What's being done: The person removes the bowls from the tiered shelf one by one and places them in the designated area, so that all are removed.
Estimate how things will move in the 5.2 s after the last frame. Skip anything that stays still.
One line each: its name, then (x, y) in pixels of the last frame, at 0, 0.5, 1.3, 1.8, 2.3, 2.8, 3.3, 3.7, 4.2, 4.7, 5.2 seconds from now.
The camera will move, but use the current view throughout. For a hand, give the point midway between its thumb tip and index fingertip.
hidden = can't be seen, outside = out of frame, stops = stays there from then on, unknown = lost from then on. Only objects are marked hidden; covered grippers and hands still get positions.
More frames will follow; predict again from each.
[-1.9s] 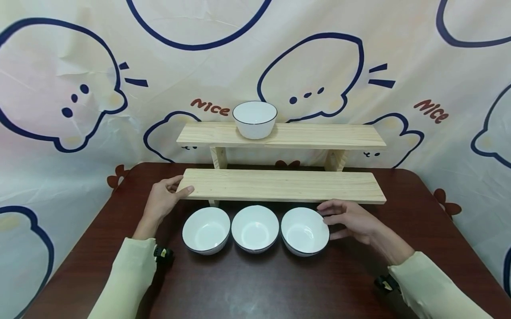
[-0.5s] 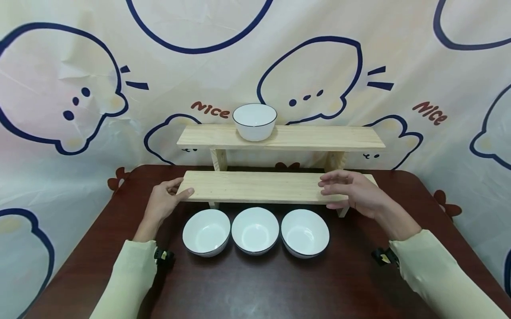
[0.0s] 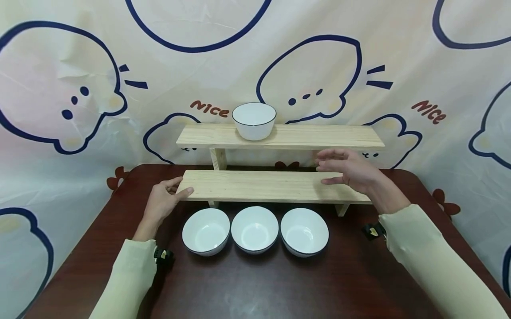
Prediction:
white bowl with dark rim: (254, 121) (254, 121) (254, 121) (254, 121) (254, 121) (254, 121) (254, 121) (254, 122) (258, 125) (267, 125) (274, 129)
right hand: (313, 160) (306, 143) (298, 126) (284, 118) (273, 112) (268, 109) (265, 112) (267, 113) (269, 116) (279, 116) (286, 118)

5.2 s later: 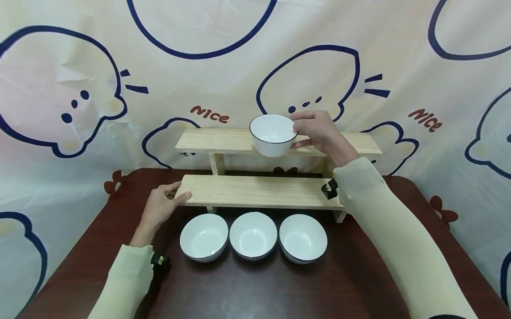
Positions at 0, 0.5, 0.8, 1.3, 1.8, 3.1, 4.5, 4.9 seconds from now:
white bowl with dark rim: (273, 135) (283, 141) (287, 146) (296, 154) (308, 163) (329, 187) (348, 212) (353, 215)
right hand: (285, 124) (295, 131) (298, 135) (307, 143) (320, 152) (341, 175) (357, 200) (362, 203)

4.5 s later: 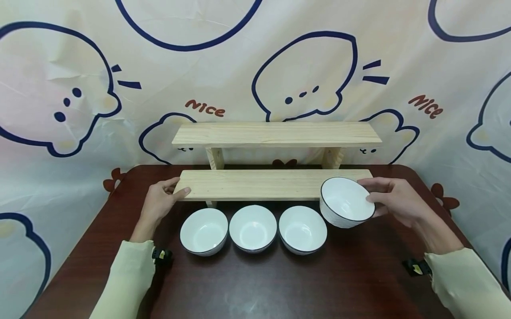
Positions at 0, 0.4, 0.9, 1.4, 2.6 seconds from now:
white bowl with dark rim: (347, 202) (352, 206) (351, 213) (351, 219) (352, 228)
right hand: (357, 190) (362, 193) (360, 200) (359, 207) (361, 218)

